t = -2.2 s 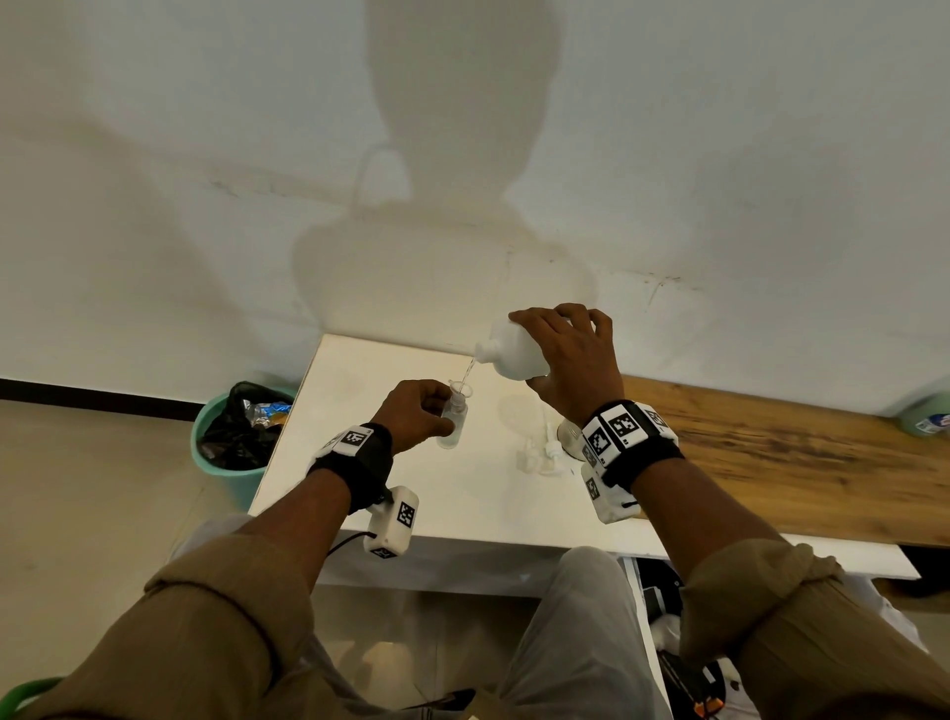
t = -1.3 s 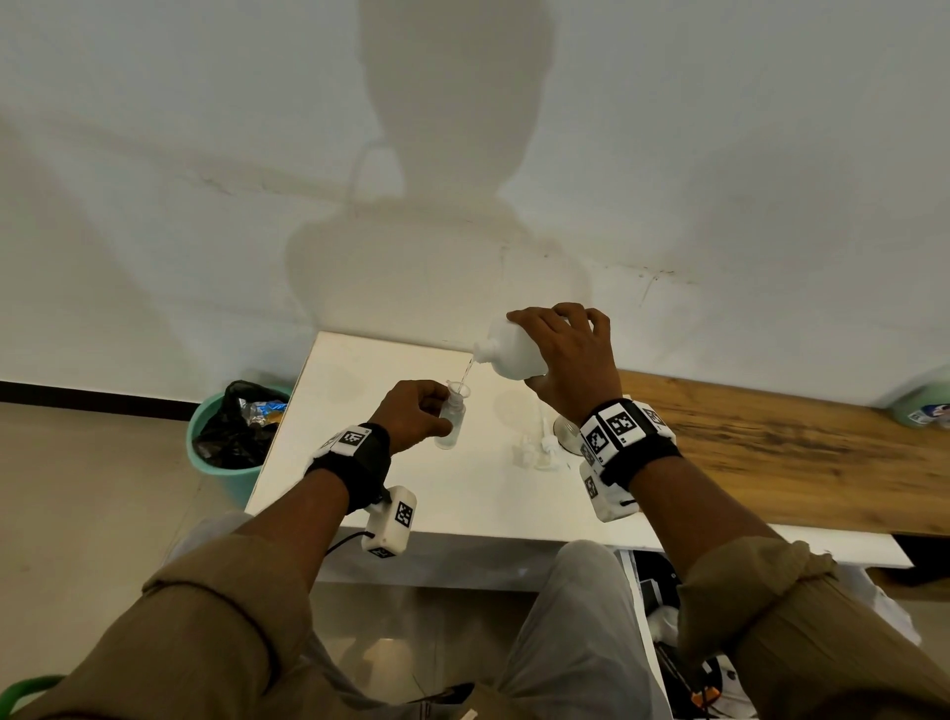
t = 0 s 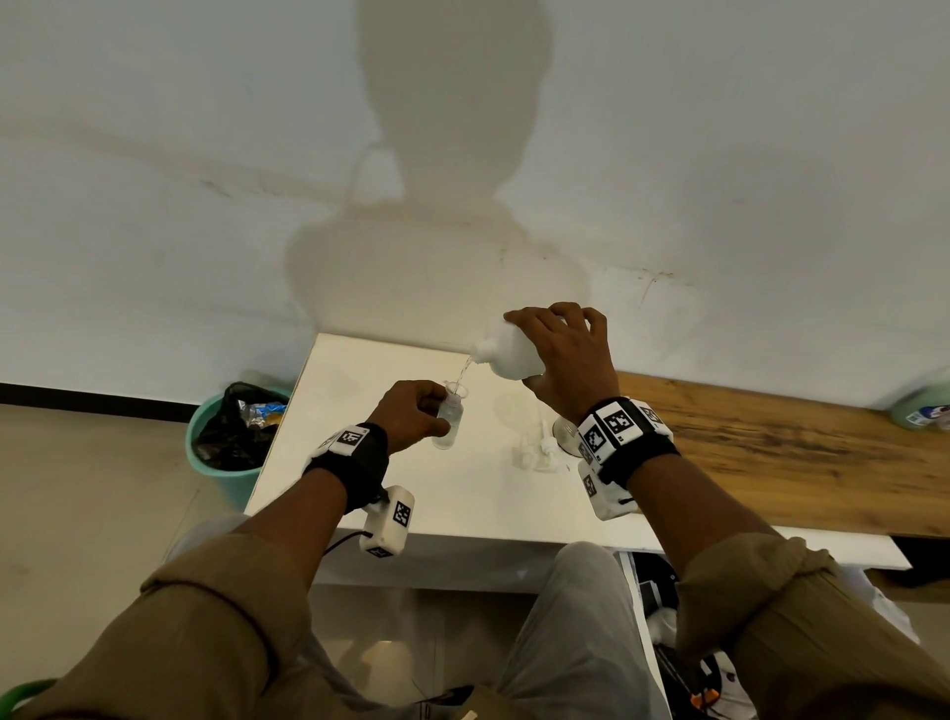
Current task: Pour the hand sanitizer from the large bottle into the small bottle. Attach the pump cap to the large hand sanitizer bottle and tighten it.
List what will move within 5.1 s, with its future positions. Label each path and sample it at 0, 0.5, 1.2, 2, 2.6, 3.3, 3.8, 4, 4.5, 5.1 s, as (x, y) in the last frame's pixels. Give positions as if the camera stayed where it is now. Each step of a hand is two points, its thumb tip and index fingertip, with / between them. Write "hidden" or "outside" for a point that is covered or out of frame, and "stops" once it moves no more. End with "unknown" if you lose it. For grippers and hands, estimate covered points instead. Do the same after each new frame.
large sanitizer bottle: (515, 350) (513, 354) (512, 359) (517, 398) (506, 413) stops
small clear bottle: (448, 422) (448, 422) (447, 422) (440, 417) (416, 410) (392, 418) (388, 419) (390, 421) (386, 426) (379, 424)
small clear funnel: (456, 390) (456, 390) (456, 390) (456, 390) (456, 390) (456, 390) (456, 390) (456, 390) (456, 390) (384, 386)
left hand: (443, 431)/(448, 403) (441, 432)/(447, 405) (440, 433)/(447, 406) (434, 433)/(439, 408) (411, 432)/(412, 409) (387, 438)/(388, 413) (386, 440)/(386, 414) (388, 442)/(386, 418) stops
right hand: (529, 377)/(514, 321) (526, 381)/(513, 325) (524, 387)/(511, 332) (499, 397)/(536, 372) (492, 411)/(530, 394) (511, 443)/(559, 400) (522, 441)/(531, 436) (493, 448)/(498, 443) (393, 418)/(392, 401) (383, 417)/(385, 401)

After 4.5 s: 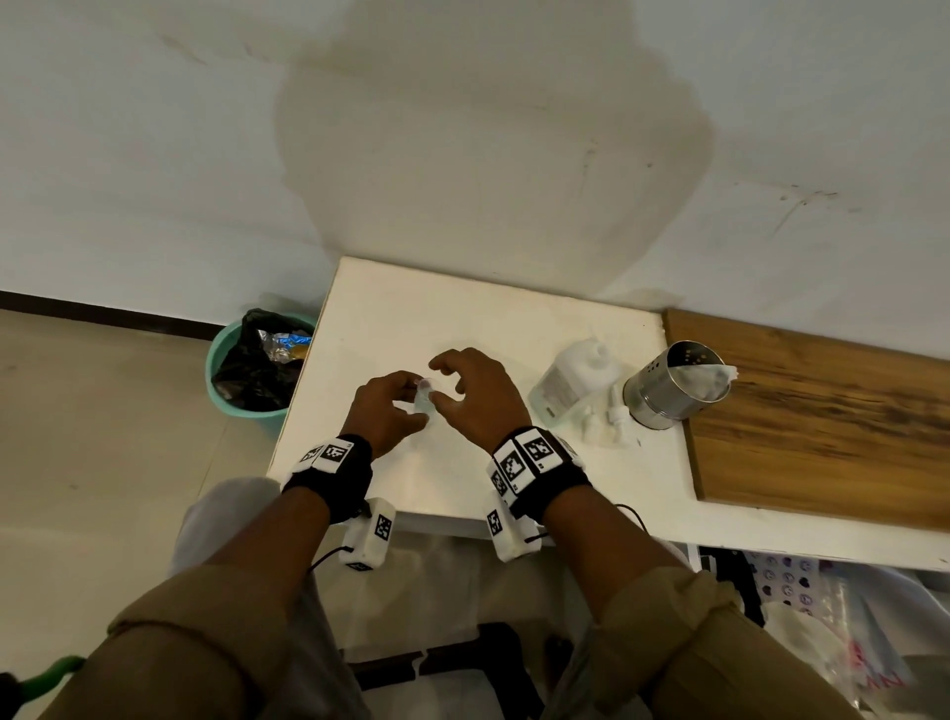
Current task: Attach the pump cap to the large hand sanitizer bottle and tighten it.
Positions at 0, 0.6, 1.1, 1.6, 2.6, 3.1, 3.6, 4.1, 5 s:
large sanitizer bottle: (573, 380) (573, 380) (573, 380) (573, 380) (573, 380) (573, 380) (573, 380) (573, 380) (597, 381)
small clear funnel: (425, 386) (430, 381) (433, 381) (454, 366) (486, 322) (479, 325) stops
white pump cap: (616, 416) (616, 416) (616, 416) (616, 416) (616, 416) (616, 416) (616, 416) (616, 416) (672, 379)
left hand: (427, 420)/(422, 387) (420, 418)/(420, 386) (420, 416)/(419, 384) (417, 415)/(416, 384) (416, 410)/(420, 383) (416, 408)/(419, 381) (416, 420)/(400, 355) (539, 410)/(528, 355) (623, 411)/(586, 349)
right hand: (432, 392)/(431, 368) (419, 389)/(422, 366) (424, 395)/(423, 371) (452, 380)/(449, 359) (478, 325)/(482, 318) (481, 346)/(488, 331) (536, 416)/(531, 411) (630, 444)/(631, 453) (626, 412)/(642, 410)

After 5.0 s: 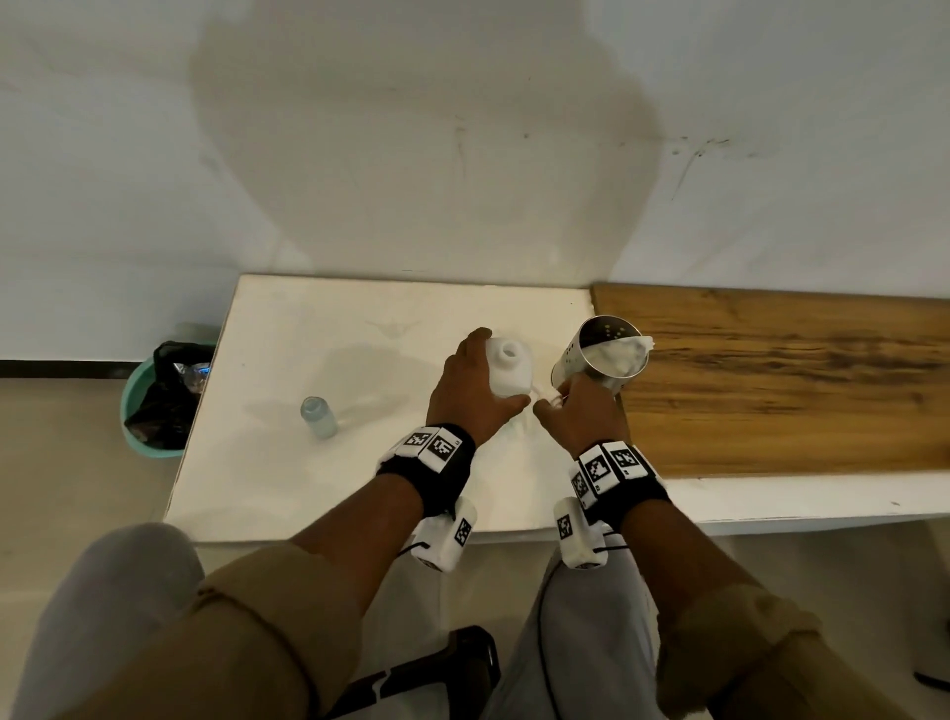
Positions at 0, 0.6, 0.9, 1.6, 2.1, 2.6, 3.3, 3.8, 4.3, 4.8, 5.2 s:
large sanitizer bottle: (508, 371) (476, 383) (469, 381) (472, 384) (473, 380) (467, 384) stops
white pump cap: (567, 362) (599, 314) (597, 300) (492, 311) (478, 317) (470, 354) stops
left hand: (529, 401)/(487, 340) (487, 410)/(452, 365) (482, 411)/(444, 366) (475, 408)/(443, 367) stops
right hand: (543, 400)/(563, 395) (592, 328)/(599, 300) (594, 318)/(593, 296) (486, 330)/(494, 316) (468, 337)/(475, 318) (461, 370)/(475, 352) (461, 381)/(476, 351) (461, 370)/(485, 378) (459, 369)/(473, 350) (456, 371)/(475, 349) (470, 381)/(472, 356)

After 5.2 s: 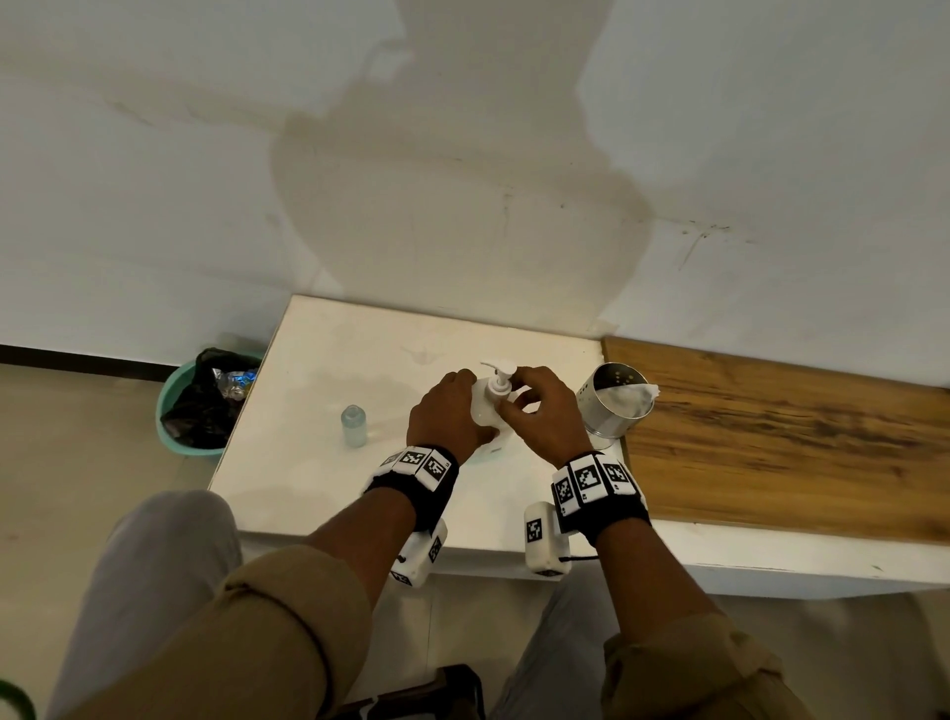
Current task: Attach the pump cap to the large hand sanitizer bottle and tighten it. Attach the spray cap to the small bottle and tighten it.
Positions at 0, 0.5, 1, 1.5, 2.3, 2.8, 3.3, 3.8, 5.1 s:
large sanitizer bottle: (491, 411) (488, 411) (490, 408) (488, 404) (488, 396) (498, 342) stops
white pump cap: (499, 383) (502, 381) (503, 381) (504, 380) (508, 360) (528, 299) stops
small white spray cap: (543, 445) (543, 445) (543, 445) (543, 445) (543, 445) (543, 445) (543, 445) (545, 438) (429, 406)
left hand: (498, 431)/(473, 390) (498, 428)/(474, 389) (500, 431)/(474, 390) (497, 427)/(475, 395) (497, 431)/(472, 389) (487, 426)/(485, 400) (483, 421)/(481, 395) (446, 438)/(446, 418) (333, 440)/(322, 398)
right hand: (499, 404)/(503, 382) (492, 403)/(502, 376) (496, 402)/(499, 371) (489, 399)/(504, 373) (493, 383)/(511, 355) (511, 322)/(530, 301) (536, 343)/(549, 326) (541, 447)/(553, 431) (444, 402)/(441, 403)

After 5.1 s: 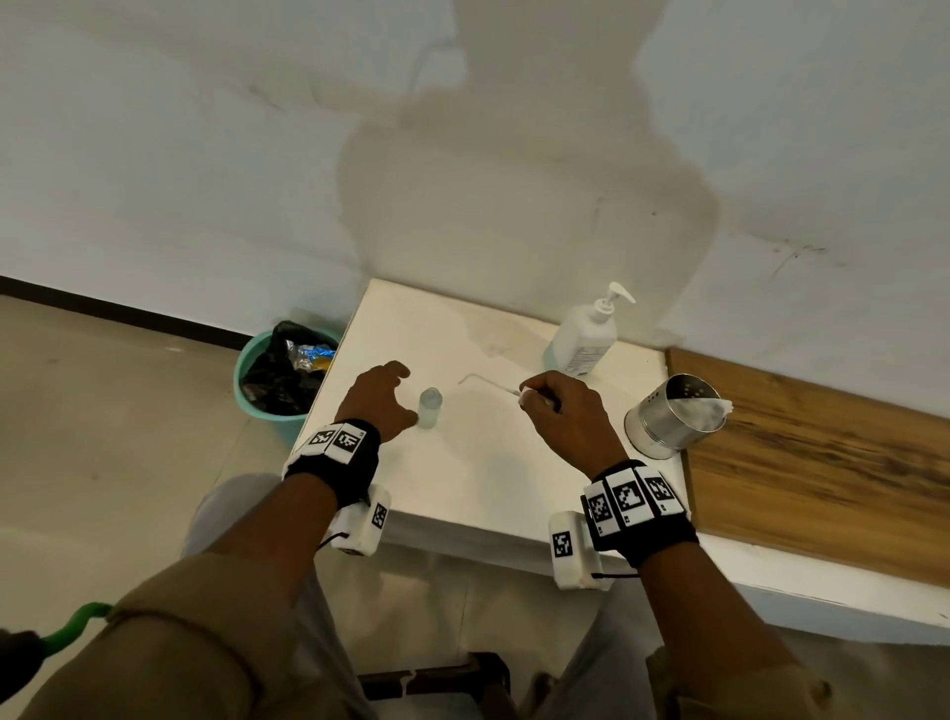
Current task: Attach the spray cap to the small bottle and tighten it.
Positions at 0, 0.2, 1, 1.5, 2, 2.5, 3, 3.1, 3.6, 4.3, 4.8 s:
small clear bottle: (429, 408) (429, 408) (449, 382) (479, 372) (511, 387) (538, 397) (540, 404) (544, 403) (543, 402) (541, 414) (537, 414)
small white spray cap: (527, 395) (515, 391) (531, 375) (569, 360) (584, 347) (580, 363) (573, 366) (580, 363) (581, 356) (584, 374) (575, 373)
left hand: (413, 418)/(404, 378) (434, 424)/(420, 380) (461, 395)/(452, 379) (491, 387)/(482, 365) (523, 406)/(514, 380) (553, 405)/(547, 380) (558, 408)/(554, 395) (563, 402)/(558, 388) (562, 397)/(553, 405) (553, 408)/(541, 420) (556, 410)/(540, 418)
right hand: (532, 394)/(527, 394) (519, 391)/(514, 392) (524, 375)/(525, 368) (553, 354)/(550, 356) (562, 347)/(570, 338) (565, 363)/(564, 342) (562, 370)/(561, 350) (564, 368)/(565, 347) (550, 366)/(574, 344) (543, 381)/(574, 366) (536, 375)/(567, 373)

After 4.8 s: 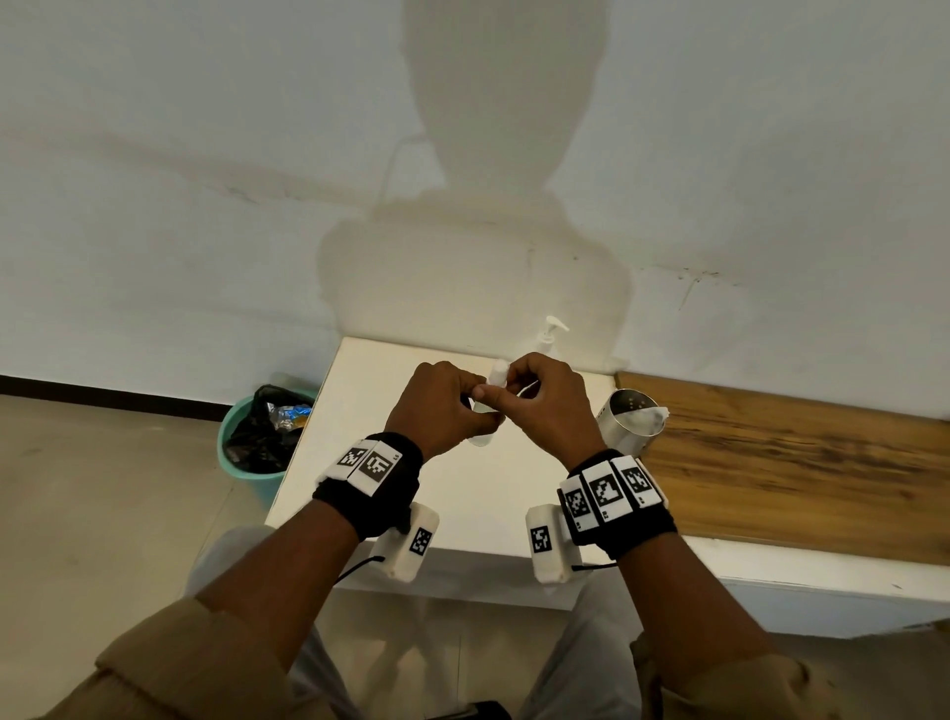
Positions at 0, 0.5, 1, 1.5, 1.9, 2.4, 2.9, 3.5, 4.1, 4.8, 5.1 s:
small clear bottle: (484, 420) (480, 416) (479, 408) (478, 410) (475, 410) (478, 409) (487, 414) (491, 405) (493, 394) (492, 403) (478, 435)
small white spray cap: (499, 374) (494, 370) (491, 367) (490, 369) (484, 370) (487, 371) (494, 373) (506, 358) (503, 352) (494, 363) (475, 395)
left hand: (499, 415)/(485, 422) (492, 412)/(471, 417) (496, 404)/(492, 396) (495, 409)/(489, 403) (492, 406)/(483, 403) (492, 407)/(483, 405) (498, 411)/(504, 394) (498, 399)/(507, 388) (503, 381)/(511, 375) (494, 396)/(485, 373) (468, 386)/(472, 363)
right hand: (479, 387)/(505, 384) (475, 386)/(506, 384) (487, 383)/(495, 370) (487, 383)/(493, 369) (489, 382)/(483, 365) (483, 383)/(490, 367) (486, 383)/(496, 380) (502, 369)/(497, 356) (498, 361)/(488, 355) (489, 377)/(484, 362) (474, 407)/(470, 402)

